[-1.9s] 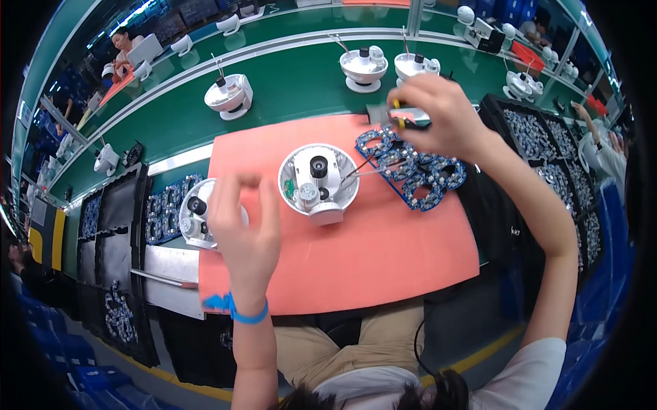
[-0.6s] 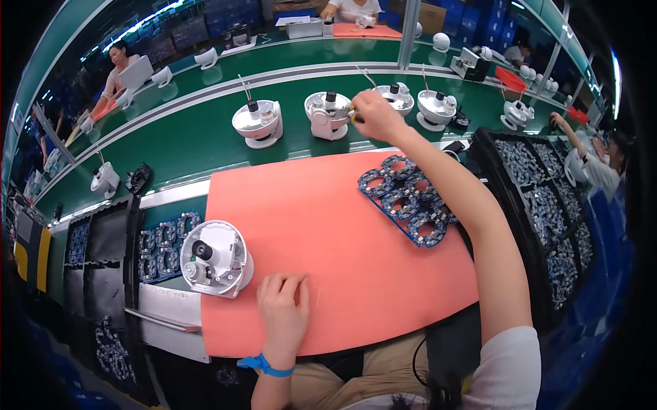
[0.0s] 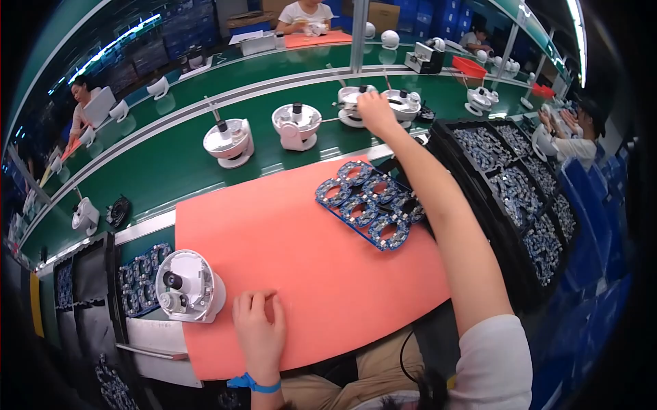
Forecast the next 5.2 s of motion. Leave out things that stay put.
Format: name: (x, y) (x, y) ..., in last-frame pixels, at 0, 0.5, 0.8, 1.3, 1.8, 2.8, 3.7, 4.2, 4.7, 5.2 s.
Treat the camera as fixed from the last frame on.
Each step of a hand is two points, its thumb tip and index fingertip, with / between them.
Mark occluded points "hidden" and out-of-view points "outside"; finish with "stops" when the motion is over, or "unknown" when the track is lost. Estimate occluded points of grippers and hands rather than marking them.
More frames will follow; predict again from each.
cutting pliers with black and yellow handles: (354, 105) (357, 199) (354, 312) (330, 245) (305, 261) (333, 310) (322, 116) (348, 109) (325, 276) (392, 333)
white dome camera housing: (354, 105) (354, 143) (327, 276) (323, 282) (323, 282) (299, 272) (366, 110) stops
white dome camera housing: (228, 141) (228, 141) (228, 141) (228, 141) (228, 141) (228, 141) (311, 117) (327, 99) (288, 255) (289, 257)
left hand: (275, 302)/(272, 297) (267, 300)/(264, 293) (273, 311)/(268, 304) (299, 307)/(288, 303) (276, 292)/(270, 287) (267, 308)/(263, 303) (274, 311)/(266, 303) (276, 307)/(270, 300) (263, 317)/(261, 308) (406, 354)/(402, 344)
right hand: (365, 108)/(363, 103) (374, 171)/(371, 161) (368, 304)/(362, 297) (347, 228)/(333, 222) (318, 241)/(318, 240) (343, 295)/(337, 289) (329, 124)/(326, 117) (352, 118)/(348, 111) (343, 266)/(332, 260) (359, 360)/(346, 323)

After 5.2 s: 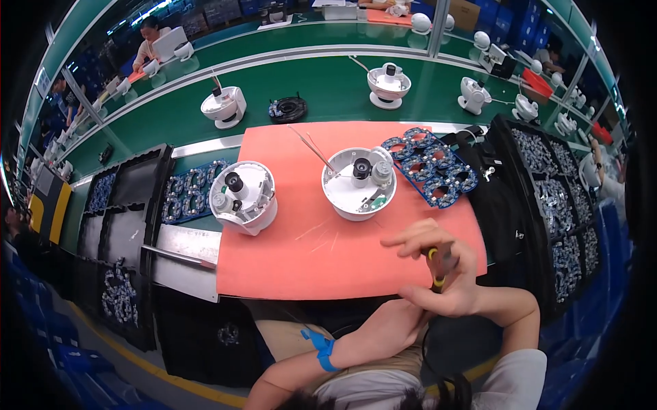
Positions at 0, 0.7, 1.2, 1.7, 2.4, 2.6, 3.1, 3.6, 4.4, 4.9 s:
cutting pliers with black and yellow handles: (436, 269) (388, 136) (364, 152) (364, 153) (367, 252) (359, 231) (403, 137) (422, 96) (331, 123) (384, 240)
white dome camera housing: (359, 182) (359, 182) (359, 182) (359, 182) (359, 182) (364, 174) (427, 103) (427, 90) (473, 95) (473, 95)
white dome camera housing: (223, 105) (223, 105) (223, 105) (223, 105) (223, 105) (223, 105) (223, 105) (223, 105) (326, 87) (365, 187)
left hand: (431, 314)/(429, 303) (339, 174)/(339, 166) (328, 158)/(326, 158) (324, 156)/(323, 155) (312, 216)/(310, 214) (317, 220)/(316, 217) (317, 228)/(316, 224) (323, 228)/(320, 225) (329, 226)/(326, 222) (342, 260)/(341, 245)
right hand: (397, 294)/(400, 245) (407, 143)/(396, 121) (392, 150)/(374, 133) (391, 152)/(376, 138) (388, 229)/(380, 217) (382, 222)/(372, 209) (415, 137)/(416, 128) (432, 104)/(431, 93) (349, 114)/(335, 107) (402, 230)/(389, 220)

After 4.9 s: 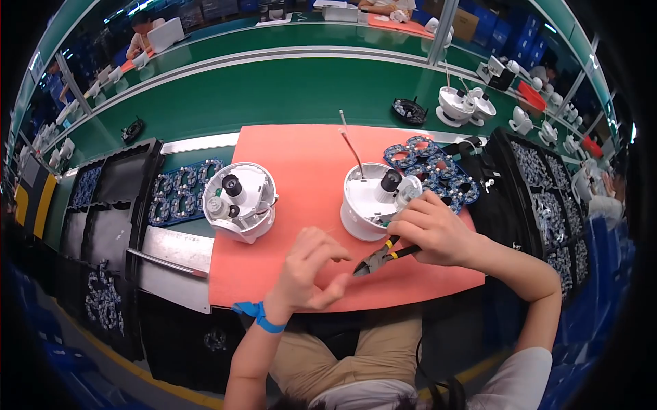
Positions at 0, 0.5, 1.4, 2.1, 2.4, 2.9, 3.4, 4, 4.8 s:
cutting pliers with black and yellow handles: (388, 252) (406, 162) (409, 149) (364, 170) (365, 91) (319, 152) (293, 180) (290, 183) (281, 211)
white dome camera housing: (376, 199) (374, 204) (374, 204) (370, 128) (370, 83) (491, 112) stops
white dome camera housing: (239, 200) (239, 200) (239, 200) (239, 200) (239, 200) (236, 198) (232, 199) (228, 200) (261, 178)
left hand: (347, 273)/(346, 258) (351, 207)/(355, 192) (329, 207)/(333, 199) (309, 243)/(310, 236) (321, 240)/(320, 231) (245, 222)/(239, 208) (246, 210)/(242, 206) (249, 208)/(245, 206) (206, 235)/(214, 230)
right hand: (405, 242)/(394, 232) (427, 170)/(415, 148) (422, 163)/(413, 145) (376, 167)/(376, 155) (378, 98)/(378, 92) (338, 150)/(321, 135) (318, 165)/(297, 158) (312, 169)/(301, 161) (294, 202)/(282, 191)

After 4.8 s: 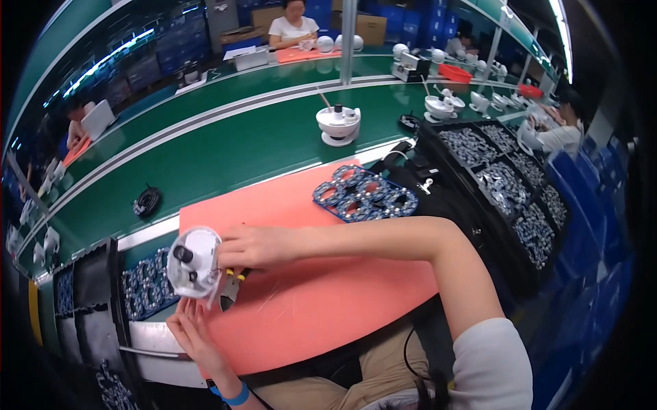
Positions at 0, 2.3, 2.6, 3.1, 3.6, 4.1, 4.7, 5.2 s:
cutting pliers with black and yellow handles: (234, 280) hidden (357, 210) (267, 256) (308, 140) (319, 168) (316, 206) (315, 207)
white dome camera housing: (438, 108) hidden (331, 178) (261, 236) (276, 230) stops
white dome camera housing: (197, 263) (388, 121) stops
left hand: (178, 318)/(184, 311) (267, 305)/(250, 304) (273, 301)/(257, 301) (234, 297)/(238, 303) (272, 215)/(273, 210) (283, 216)/(282, 213) (281, 212)/(277, 207) (283, 211)/(280, 206)

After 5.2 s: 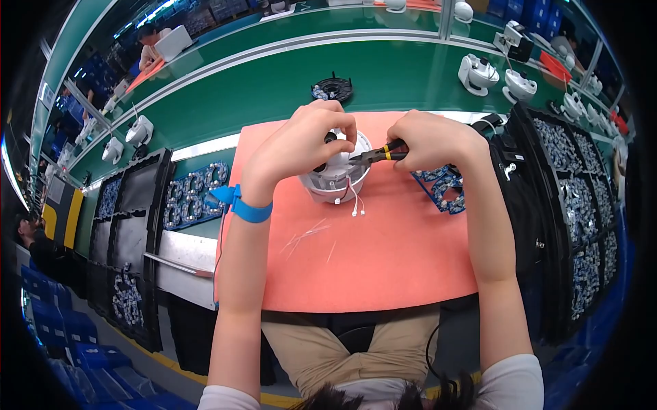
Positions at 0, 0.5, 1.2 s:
cutting pliers with black and yellow handles: (385, 154) (378, 156) (371, 142)
left hand: (349, 148)/(347, 142) (352, 148)/(352, 142) (264, 139)/(260, 141)
right hand: (406, 164)/(411, 154) (396, 170)/(406, 158) (381, 155)/(376, 140)

